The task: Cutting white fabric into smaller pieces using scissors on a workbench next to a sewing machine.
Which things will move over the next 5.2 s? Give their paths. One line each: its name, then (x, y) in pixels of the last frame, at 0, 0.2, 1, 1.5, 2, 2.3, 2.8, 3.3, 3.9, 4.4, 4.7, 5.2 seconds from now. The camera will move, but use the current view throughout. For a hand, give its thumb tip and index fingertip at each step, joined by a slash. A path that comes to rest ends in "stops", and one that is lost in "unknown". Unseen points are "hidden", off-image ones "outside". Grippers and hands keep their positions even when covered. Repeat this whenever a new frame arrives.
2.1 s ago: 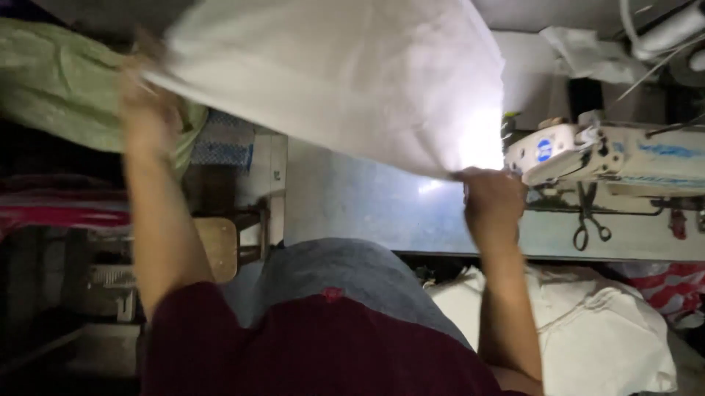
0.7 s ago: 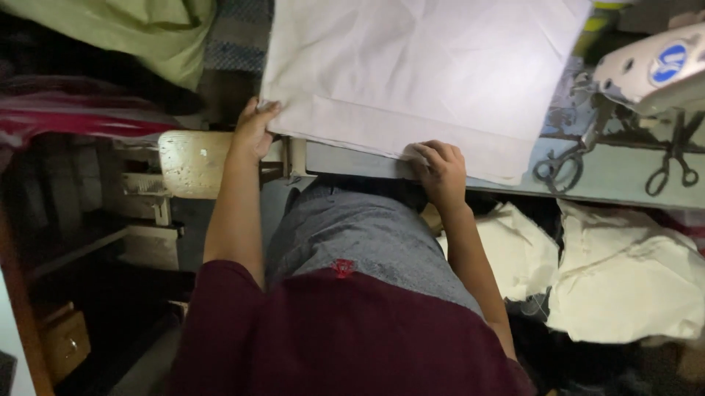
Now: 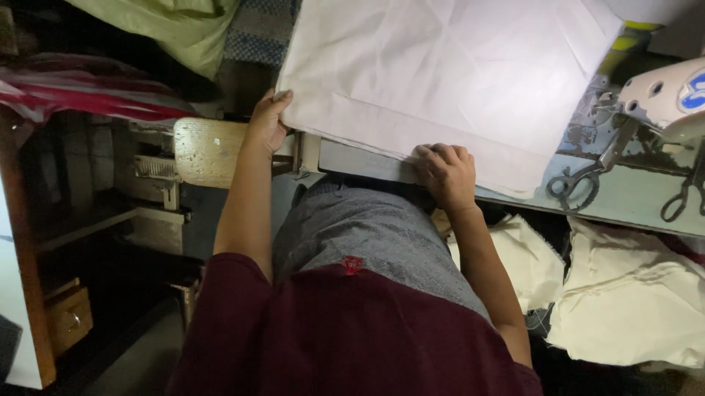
large folded white fabric: (441, 77) (441, 77) (505, 78) (499, 74) (502, 72) (494, 74) (516, 66) (501, 73) (494, 89) (499, 92) (496, 91) (499, 85)
large tailor's scissors: (600, 167) (600, 167) (600, 167) (600, 167) (600, 167) (600, 167) (600, 167) (584, 174) (487, 228) (474, 209) (472, 217) (477, 206)
left hand: (294, 89)/(290, 86) (293, 89)/(290, 84) (498, 151)/(519, 128) (443, 21)/(459, 10) (434, 20)/outside (428, 28)/outside (450, 41)/(468, 24) (433, 81)/(444, 72) (459, 181)/(472, 171) (470, 168)/(479, 174) (472, 167)/(470, 174) (471, 172)/(467, 175)
right hand: (420, 164)/(419, 151) (422, 162)/(419, 149) (534, 149)/(504, 143) (503, 124)/(513, 119) (524, 88)/(534, 85) (561, 3)/(566, 0) (588, 144)/(596, 131) (549, 205)/(567, 201) (461, 264)/(463, 261) (444, 242)/(455, 249) (447, 255)/(457, 262) (447, 234)/(462, 245)

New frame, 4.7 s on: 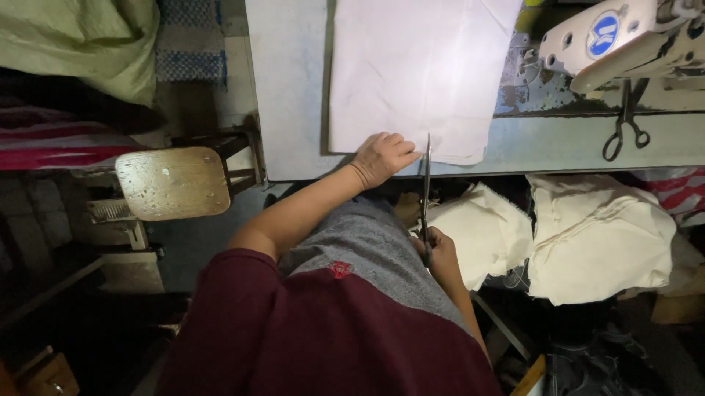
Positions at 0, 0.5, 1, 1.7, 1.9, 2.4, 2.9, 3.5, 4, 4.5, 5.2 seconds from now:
large folded white fabric: (416, 70) (419, 65) (418, 65) (418, 55) (417, 57) (416, 55) (416, 52) stops
large tailor's scissors: (425, 198) (425, 187) (423, 166) (427, 140) (426, 148) (432, 124) (440, 89) (441, 73) (446, 56) (449, 35) (460, 28)
left hand: (412, 150)/(411, 158) (411, 156)/(408, 158) (396, 143)/(394, 134) (396, 145)/(399, 139) (396, 144)/(399, 138) unknown
right hand: (408, 240)/(419, 245) (401, 221)/(418, 228) (400, 205)/(412, 211) (409, 173)/(414, 184) (406, 180)/(414, 192) (412, 156)/(420, 169) (419, 121)/(425, 138) (411, 104)/(426, 121) (415, 95)/(431, 110) (424, 81)/(434, 87) (427, 62)/(441, 70)

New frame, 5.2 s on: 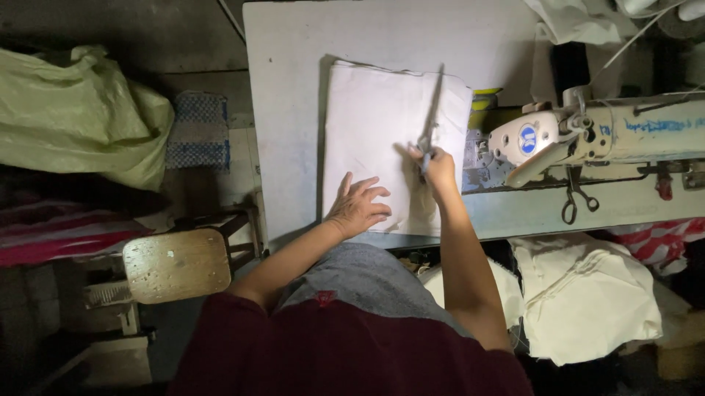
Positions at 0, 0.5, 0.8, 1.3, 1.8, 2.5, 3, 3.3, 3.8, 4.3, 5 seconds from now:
large folded white fabric: (392, 148) (380, 148) (381, 147) (380, 153) (378, 153) (384, 154) (380, 157) (380, 155) (378, 160) (377, 165) (372, 168)
large tailor's scissors: (428, 130) (479, 248) (413, 253) (443, 292) (404, 248) (401, 252) (402, 256) (400, 254) (396, 240) (397, 220) (398, 193)
long thin white fabric strip: hidden (477, 196) (514, 198) stops
left hand: (384, 218)/(387, 212) (373, 216)/(373, 212) (376, 212)/(377, 208) (381, 234)/(388, 211) (389, 213)/(391, 216) (391, 215)/(388, 224) (388, 214)/(383, 224) (387, 218)/(381, 225) (382, 236)/(384, 236) (378, 243)/(380, 238) (376, 249)/(375, 241)
right hand: (406, 155)/(418, 159) (454, 259)/(456, 269) (410, 288)/(417, 291) (440, 319)/(425, 328) (394, 282)/(395, 286) (389, 289)/(397, 294) (387, 293)/(395, 295) (387, 289)/(393, 292) (385, 273)/(387, 277) (390, 251)/(390, 264) (389, 216)/(393, 230)

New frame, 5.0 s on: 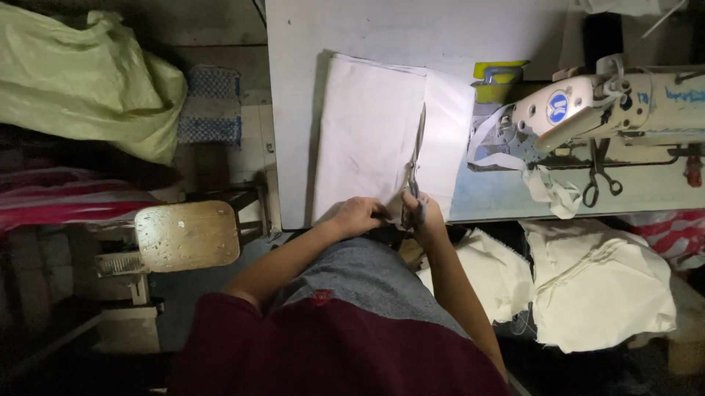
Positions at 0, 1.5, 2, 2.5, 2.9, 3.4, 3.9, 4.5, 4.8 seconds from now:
large folded white fabric: (388, 141) (370, 143) (367, 142) (354, 142) (311, 107) (317, 109) (325, 111) (360, 106) (440, 184)
large tailor's scissors: (414, 165) (421, 116) (421, 118) (487, 123) (492, 136) stops
wide white fabric offcut: hidden (442, 143) (442, 143) (442, 143) (434, 166) (408, 209) hidden hidden hidden
long thin white fabric strip: (534, 176) (534, 176) (534, 176) (534, 176) (534, 176) (534, 176) (547, 186) (437, 218) hidden
left hand: (388, 223)/(388, 216) (388, 216)/(386, 215) (357, 177)/(360, 171) (317, 174)/(318, 137) (298, 162)/(289, 127) (309, 165)/(305, 139) (305, 165)/(301, 135) (345, 151)/(339, 116) (431, 236)/(447, 191)
right hand: (404, 188)/(407, 204) (404, 134)/(410, 153) (401, 152)/(417, 162) (473, 159)/(488, 155) (403, 203)/(413, 178) (412, 238)/(409, 238) (533, 199)/(541, 184) (450, 243)/(458, 230) (487, 277)/(463, 246)

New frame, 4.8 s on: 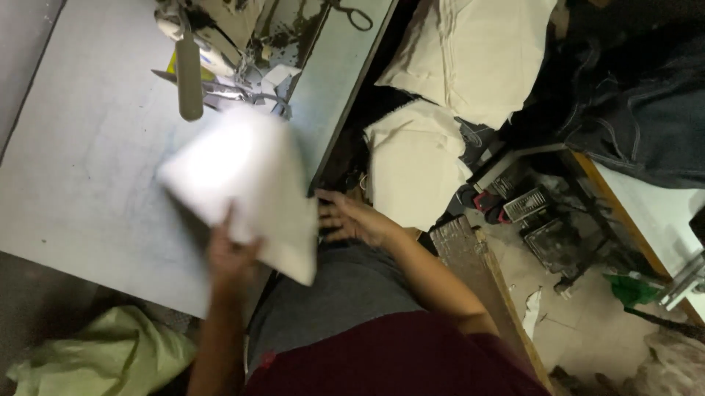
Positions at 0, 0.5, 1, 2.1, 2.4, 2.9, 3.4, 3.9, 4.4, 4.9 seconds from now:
large folded white fabric: (245, 185) (395, 175) (520, 24) (483, 23) stops
large tailor's scissors: (229, 93) (229, 93) (229, 93) (229, 93) (229, 93) (229, 93) (214, 97) (256, 94) stops
stack of white fabric pieces: (416, 163) (416, 163) (416, 163) (457, 154) (411, 168) (135, 172) (97, 151) (105, 143) stops
left hand: (266, 236)/(227, 201) (354, 186)/(339, 152) (276, 191)/(271, 175) (273, 191)/(269, 173) (327, 195)/(303, 174) (129, 210)/(127, 202) (108, 203)/(94, 200) (102, 202)/(62, 210) (63, 202)/(52, 206) (88, 183)/(78, 180)
right hand: (338, 198)/(316, 192) (425, 142)/(419, 121) (507, 56)/(531, 43) (464, 180)/(479, 163) (422, 196)/(409, 171) (208, 269)/(159, 263) (236, 126)/(229, 96) (278, 104)/(266, 94) (237, 158)/(231, 154) (201, 184)/(201, 179)

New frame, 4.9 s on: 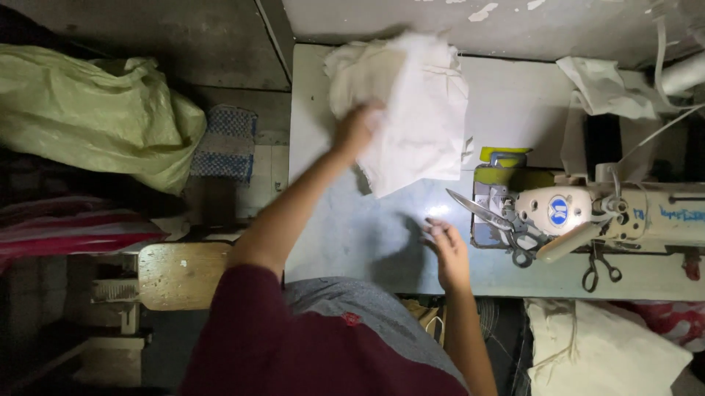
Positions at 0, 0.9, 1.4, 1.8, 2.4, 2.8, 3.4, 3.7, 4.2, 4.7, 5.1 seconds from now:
large tailor's scissors: (504, 224) (504, 224) (504, 224) (499, 225) (511, 252) (534, 240) (542, 243) stops
white fabric piece: (408, 110) (374, 219) (374, 233) (383, 238) (395, 225) stops
white fabric piece: hidden hidden hidden hidden (405, 111) (405, 111) (408, 115) (410, 113) (411, 113) (412, 112) (409, 127)
left hand: (384, 127)/(384, 119) (279, 149)/(312, 148) (287, 214)/(275, 196) (329, 235)/(327, 209) (351, 95)/(357, 89) (350, 79)/(347, 77) (385, 68)/(383, 58) (385, 57)/(391, 55) (403, 48)/(408, 49) (398, 51)/(403, 53) (425, 83)/(423, 74)
right hand: (435, 230)/(434, 224) (433, 304)/(438, 277) (478, 245)/(477, 240) (501, 240)/(515, 232) (512, 257)/(525, 254) (549, 263)/(557, 257) (491, 260)/(493, 252) (474, 250)/(473, 242) (464, 251)/(462, 243) (454, 251)/(449, 245) (455, 205)/(454, 196)

